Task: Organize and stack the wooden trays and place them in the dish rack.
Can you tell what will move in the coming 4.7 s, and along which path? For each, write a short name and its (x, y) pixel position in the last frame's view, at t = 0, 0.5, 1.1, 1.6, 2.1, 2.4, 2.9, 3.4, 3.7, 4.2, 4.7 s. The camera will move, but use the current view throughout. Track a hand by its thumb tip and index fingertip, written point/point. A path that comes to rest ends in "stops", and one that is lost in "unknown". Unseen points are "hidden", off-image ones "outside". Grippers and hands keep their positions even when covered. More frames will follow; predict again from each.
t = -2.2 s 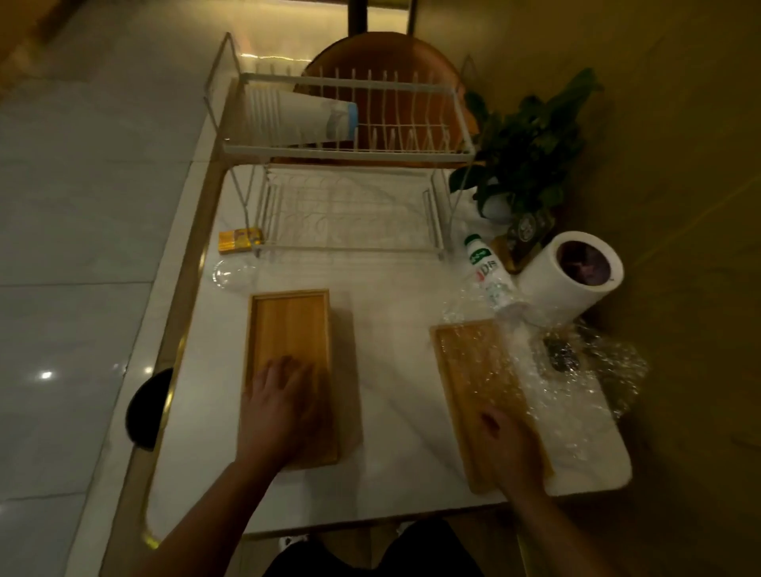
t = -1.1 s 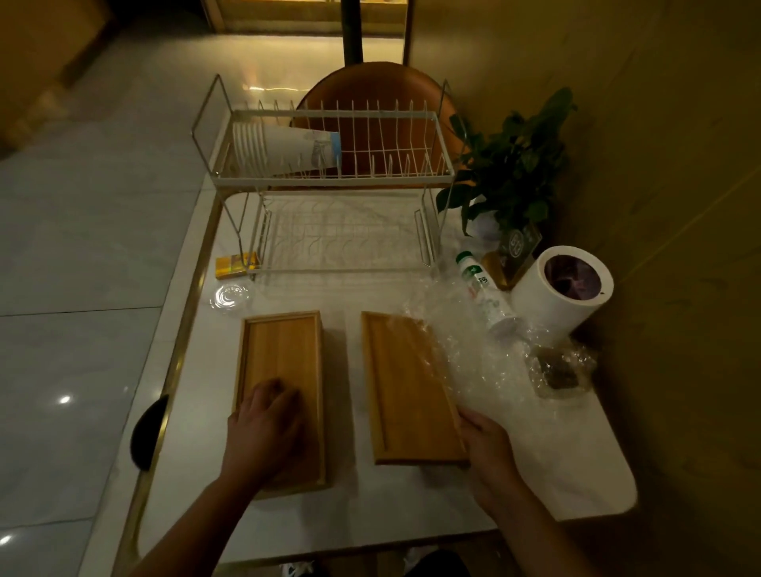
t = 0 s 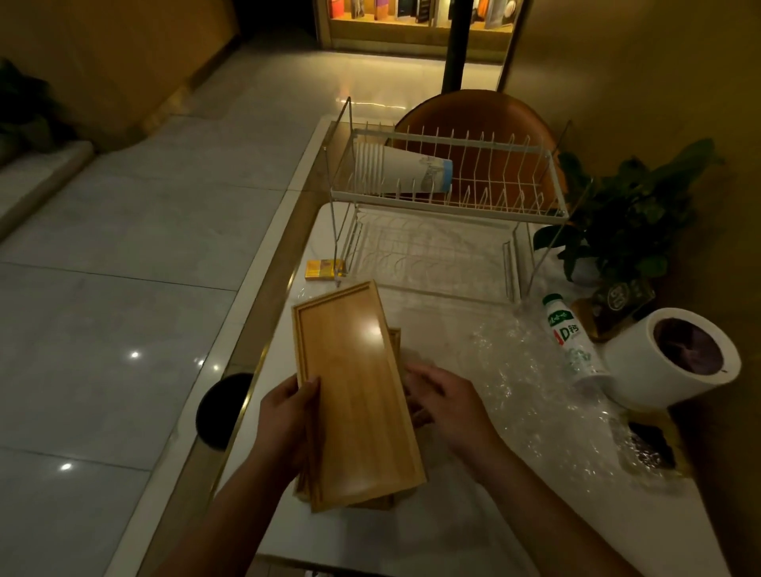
rectangular wooden tray: (357, 395) (351, 409) (355, 411) (353, 410) (352, 408) (355, 409) (354, 408) (359, 404) (360, 400) (365, 366) (383, 308)
stack of wooden trays: (363, 502) hidden hidden hidden hidden hidden hidden (346, 502) (352, 501) (353, 461) (354, 381)
left hand: (315, 374)/(323, 371) (312, 376)/(317, 361) (316, 379)/(321, 384) (316, 382)/(320, 372) (319, 395)/(302, 378) (326, 408)/(305, 401) (334, 407)/(327, 405) (340, 416)/(324, 408) (343, 417)/(322, 406) (347, 383)/(328, 370) (310, 298)/(323, 304)
right hand: (407, 374)/(402, 362) (387, 405)/(385, 405) (394, 411)/(394, 410) (391, 407)/(389, 405) (391, 403)/(411, 395) (376, 416)/(406, 414) (374, 420)/(376, 414) (379, 414)/(380, 412) (383, 406)/(387, 406) (371, 382)/(388, 360) (389, 322)/(399, 312)

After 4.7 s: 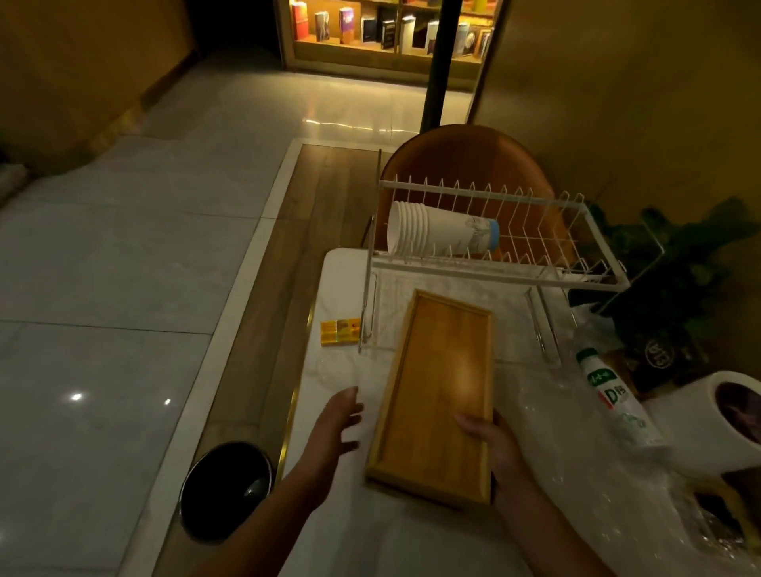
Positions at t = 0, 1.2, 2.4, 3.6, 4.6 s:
rectangular wooden tray: (438, 395) (417, 310) (420, 302) stops
stack of wooden trays: (419, 495) (410, 362) (417, 352) (415, 353) (425, 351)
left hand: (357, 395)/(362, 390) (372, 443)/(347, 406) (372, 442)/(346, 407) (370, 334)/(372, 329) (405, 339)/(384, 317)
right hand: (453, 418)/(451, 396) (427, 306)/(429, 298) (429, 296)/(424, 292) (446, 291)/(443, 286) (450, 286)/(449, 286)

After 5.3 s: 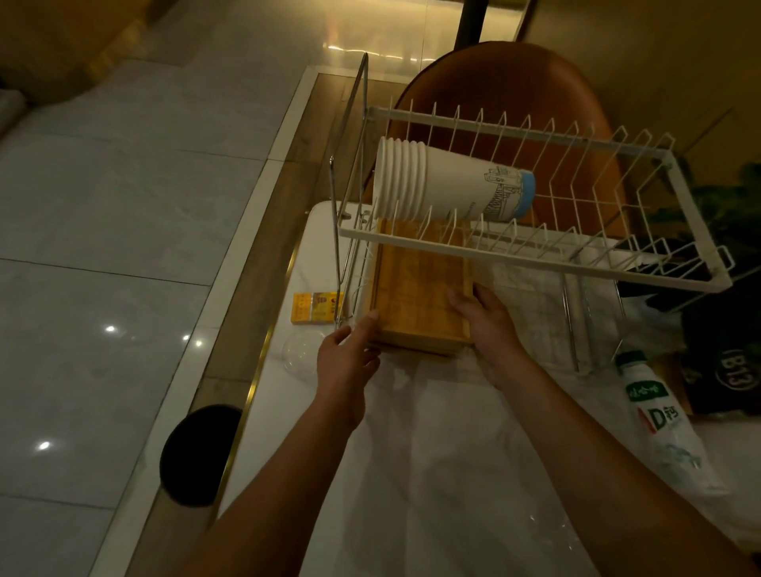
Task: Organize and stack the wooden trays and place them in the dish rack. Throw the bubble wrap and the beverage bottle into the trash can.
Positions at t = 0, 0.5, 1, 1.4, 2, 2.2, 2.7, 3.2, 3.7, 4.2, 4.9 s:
rectangular wooden tray: (421, 285) (412, 280) (403, 274) stops
stack of wooden trays: (416, 346) (411, 343) (403, 337) (398, 337) (395, 339) stops
clear bubble wrap: hidden hidden hidden hidden hidden hidden hidden hidden (637, 528) (637, 528) outside
left hand: (374, 315)/(356, 324) (372, 317)/(365, 324) (361, 309)/(352, 316) (356, 306)/(345, 314) (347, 304)/(342, 313) (344, 308)/(343, 313) (344, 312)/(344, 312) (345, 312)/(348, 313) (336, 370)/(324, 361) (426, 544)/(418, 481) (545, 574)/(508, 481)
right hand: (447, 288)/(449, 280) (438, 286)/(443, 273) (428, 280)/(436, 267) (436, 292)/(425, 292) (433, 299)/(422, 297) (436, 297)/(428, 290) (438, 300)/(431, 289) (437, 299)/(429, 290) (466, 359)/(463, 350) outside outside/(653, 558)

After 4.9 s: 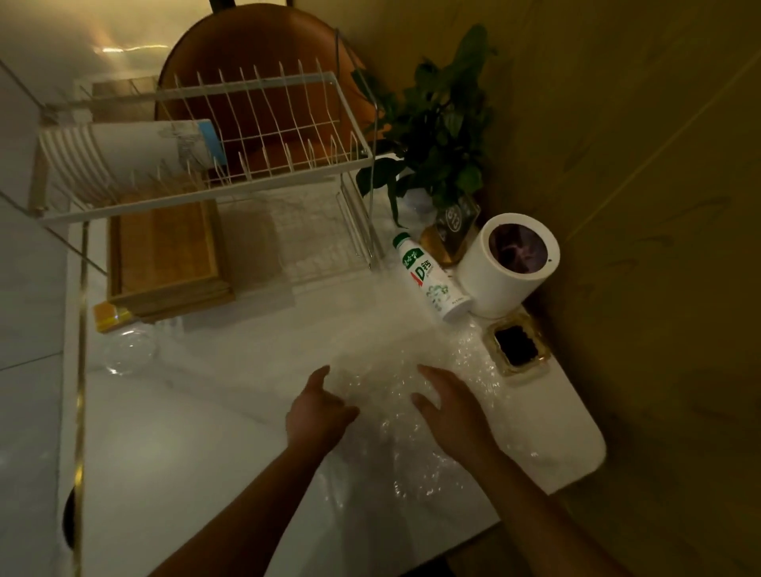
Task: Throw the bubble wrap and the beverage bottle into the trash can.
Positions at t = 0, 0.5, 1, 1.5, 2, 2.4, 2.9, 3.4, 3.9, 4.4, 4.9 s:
clear bubble wrap: (398, 416) (377, 400) (286, 388) (297, 371) (302, 375) (295, 373) (300, 346) (306, 341) (281, 358) (149, 483) outside
white and green beverage bottle: (430, 277) (430, 277) (430, 277) (430, 277) (430, 277) (430, 277) (430, 277) (421, 278) (408, 321) (279, 415) outside
left hand: (361, 410)/(326, 365) (303, 396)/(285, 373) (291, 372)/(277, 362) (273, 378)/(265, 347) (303, 396)/(295, 368) (295, 383)/(293, 372) (285, 381)/(280, 357) (295, 375)/(285, 350) (275, 393)/(262, 367) (159, 512)/(133, 494) outside
right hand: (412, 394)/(420, 361) (439, 377)/(443, 364) (302, 443)/(280, 387) (313, 403)/(313, 367) (297, 364)/(317, 354) (306, 369)/(313, 331) (373, 314)/(392, 286) (415, 311)/(430, 283) (398, 353)/(421, 319) (281, 468)/(291, 408) outside

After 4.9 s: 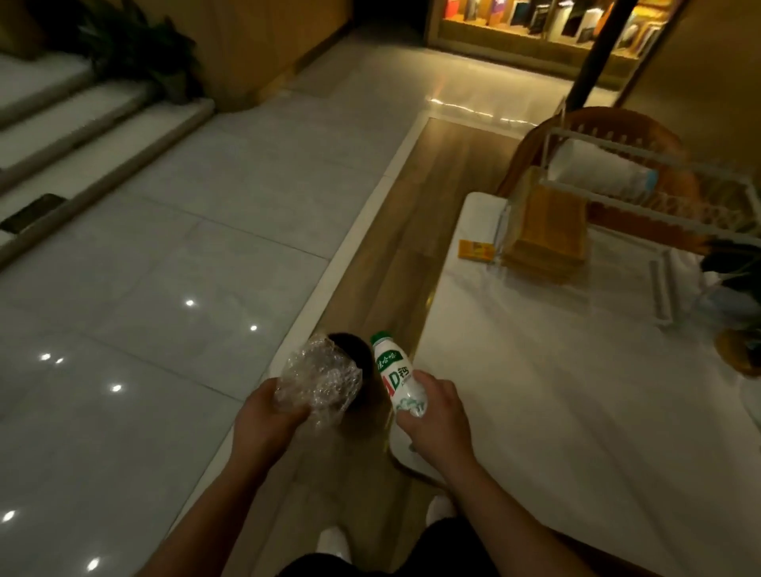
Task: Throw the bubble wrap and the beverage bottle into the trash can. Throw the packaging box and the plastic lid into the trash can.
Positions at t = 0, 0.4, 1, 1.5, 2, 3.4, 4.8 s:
clear bubble wrap: (319, 378) (263, 398) (281, 359) (308, 354) (320, 371) (337, 378) (337, 372)
white and green beverage bottle: (398, 378) (332, 384) (329, 350) (348, 349) (344, 368) (358, 375) (358, 375)
left hand: (313, 406)/(301, 387) (243, 417)/(230, 398) (265, 346)/(260, 334) (292, 326)/(292, 322) (306, 347)/(319, 330) (336, 359)/(340, 346) (295, 276)/(306, 276)
right hand: (397, 413)/(414, 370) (332, 410)/(348, 375) (325, 357)/(340, 346) (336, 343)/(352, 345) (332, 360)/(347, 361) (346, 371)/(353, 364) (334, 298)/(350, 310)

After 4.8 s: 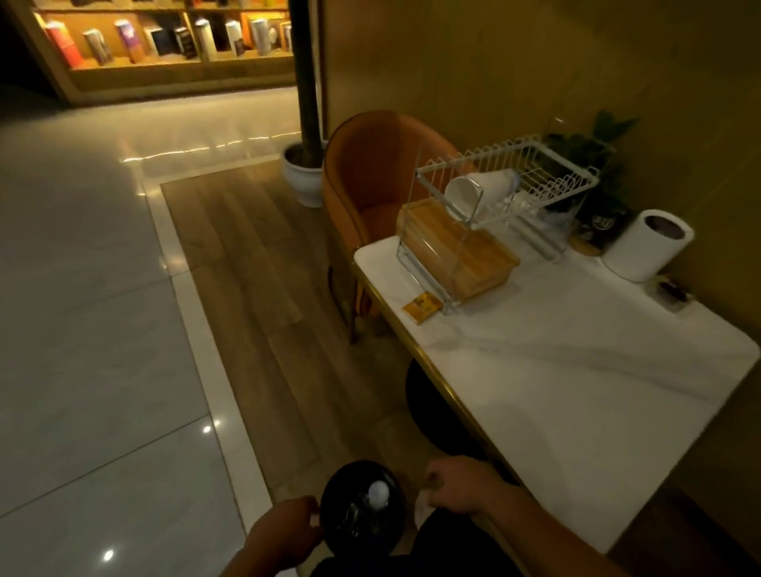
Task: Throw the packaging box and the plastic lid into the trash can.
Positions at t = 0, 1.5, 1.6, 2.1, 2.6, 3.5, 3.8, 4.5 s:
small yellow packaging box: (422, 307) (431, 302) (431, 303) (412, 308) (338, 375) (326, 524) (339, 513) (343, 482)
clear round plastic lid: (442, 332) (463, 311) (463, 310) (453, 318) (398, 362) (371, 499) (367, 497) hidden
left hand: (327, 518)/(323, 498) (427, 319)/(422, 295) (422, 315)/(422, 295) (414, 323)/(404, 302) (347, 392)/(327, 378) (325, 548)/(321, 550) (342, 531)/(336, 526) (340, 531)/(335, 524)
right hand: (422, 498)/(425, 482) (449, 348)/(463, 322) (447, 348)/(461, 319) (443, 346)/(453, 319) (395, 388)/(387, 360) (374, 527)/(380, 497) (371, 518)/(373, 484) (370, 510)/(374, 491)

